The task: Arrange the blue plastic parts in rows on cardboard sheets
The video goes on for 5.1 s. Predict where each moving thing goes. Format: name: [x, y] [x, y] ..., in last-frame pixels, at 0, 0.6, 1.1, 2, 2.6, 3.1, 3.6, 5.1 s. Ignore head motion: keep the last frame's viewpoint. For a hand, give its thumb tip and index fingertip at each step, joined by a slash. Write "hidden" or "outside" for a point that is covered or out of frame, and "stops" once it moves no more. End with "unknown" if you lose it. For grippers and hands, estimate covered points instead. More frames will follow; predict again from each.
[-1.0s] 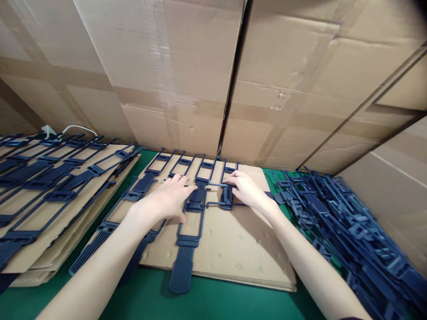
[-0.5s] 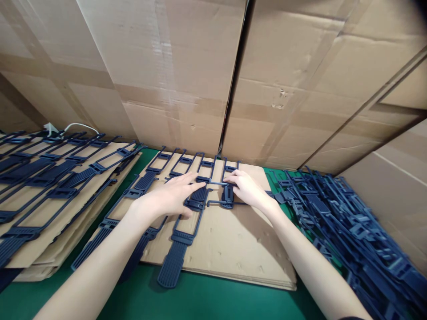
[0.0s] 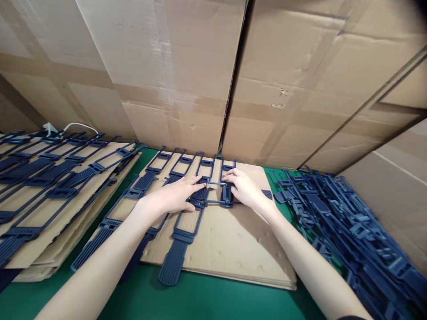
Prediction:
long blue plastic part: [236, 196] [234, 194] [234, 193] [230, 202] [220, 227] [222, 231] [222, 224] [221, 224]
left hand: [191, 208]/[205, 185] [190, 208]/[204, 185] [190, 208]/[204, 184] [222, 185]/[216, 178] [217, 205]/[220, 190] [217, 220]/[216, 206] [216, 212]/[215, 201] [184, 214]/[196, 185]
right hand: [235, 185]/[222, 182] [232, 184]/[220, 180] [235, 181]/[226, 177] [230, 194]/[229, 187] [234, 211]/[233, 205] [233, 211]/[233, 205] [231, 198]/[230, 196] [218, 204]/[213, 201]

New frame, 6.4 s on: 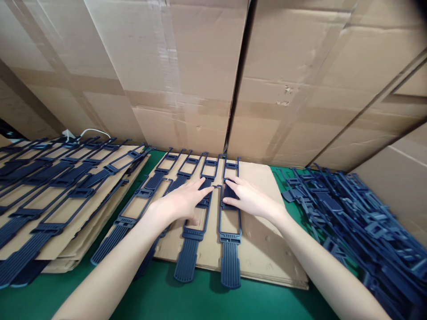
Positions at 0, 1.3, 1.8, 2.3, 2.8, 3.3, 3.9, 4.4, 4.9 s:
short blue plastic part: hidden hidden hidden hidden hidden hidden [352, 249] [377, 236] [248, 183]
left hand: [193, 222]/[212, 187] [197, 218]/[212, 186] [196, 218]/[212, 186] [197, 218]/[213, 186] [203, 215]/[211, 186] [206, 212]/[212, 185] unknown
right hand: [225, 199]/[226, 181] [295, 176]/[299, 176] unknown

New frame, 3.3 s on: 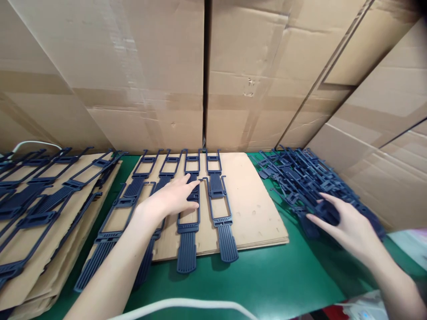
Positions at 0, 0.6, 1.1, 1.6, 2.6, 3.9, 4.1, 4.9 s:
short blue plastic part: hidden [313, 204] [325, 189] [232, 166] [220, 184] [245, 165] [243, 173] [239, 168]
right hand: [311, 214]/[320, 195] [301, 209]/[307, 192] [316, 189]/[328, 172] [232, 168]/[239, 145] [228, 173]/[226, 156] [244, 162]/[244, 163] [247, 169]/[244, 163] [250, 155]/[249, 155]

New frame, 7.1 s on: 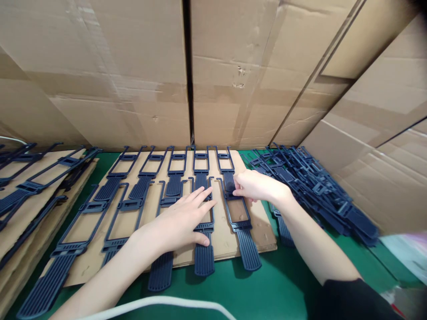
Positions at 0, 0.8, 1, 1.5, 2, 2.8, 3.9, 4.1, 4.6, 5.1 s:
short blue plastic part: hidden hidden hidden hidden hidden hidden [260, 163] [260, 162] [277, 136] [251, 167]
right hand: [236, 194]/[240, 194] [220, 175]/[220, 161] [216, 177]/[214, 166] [216, 177]/[213, 168] unknown

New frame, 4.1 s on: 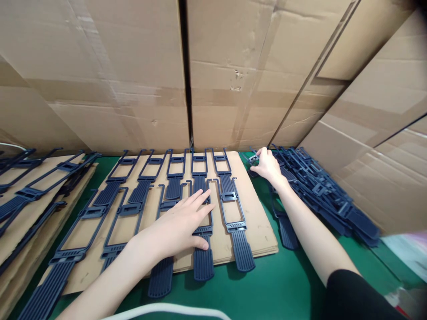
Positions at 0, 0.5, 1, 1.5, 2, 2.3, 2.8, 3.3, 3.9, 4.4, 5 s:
short blue plastic part: [259, 164] [276, 138] [251, 169] [245, 172] [242, 170] stops
long blue plastic part: [280, 206] [280, 206] [280, 206] [280, 206] [280, 206] [280, 206] [280, 206] [280, 206] [280, 209] [279, 209] [267, 215]
right hand: [253, 168]/[258, 155] [271, 139]/[281, 129] [242, 162]/[247, 157] [249, 161]/[243, 160] [246, 162]/[241, 158] [244, 164]/[239, 159] [245, 165]/[239, 159] [274, 160]/[275, 156] [284, 229]/[286, 218] [281, 228]/[286, 216] [277, 234]/[278, 220]

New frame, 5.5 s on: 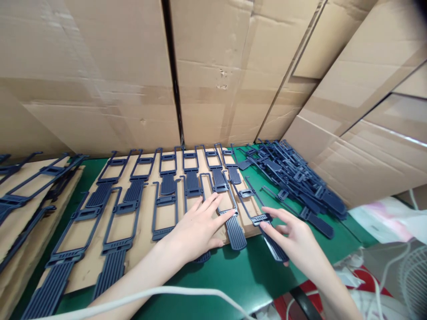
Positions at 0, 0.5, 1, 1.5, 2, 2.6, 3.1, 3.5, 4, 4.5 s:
long blue plastic part: [254, 209] [251, 209] [247, 205] [244, 199] stops
right hand: [261, 224]/[260, 210] [261, 225]/[259, 211] [254, 218]/[255, 205] [249, 208]/[251, 194] [245, 159]/[240, 153] [231, 157]/[232, 157] [230, 163]/[230, 156] stops

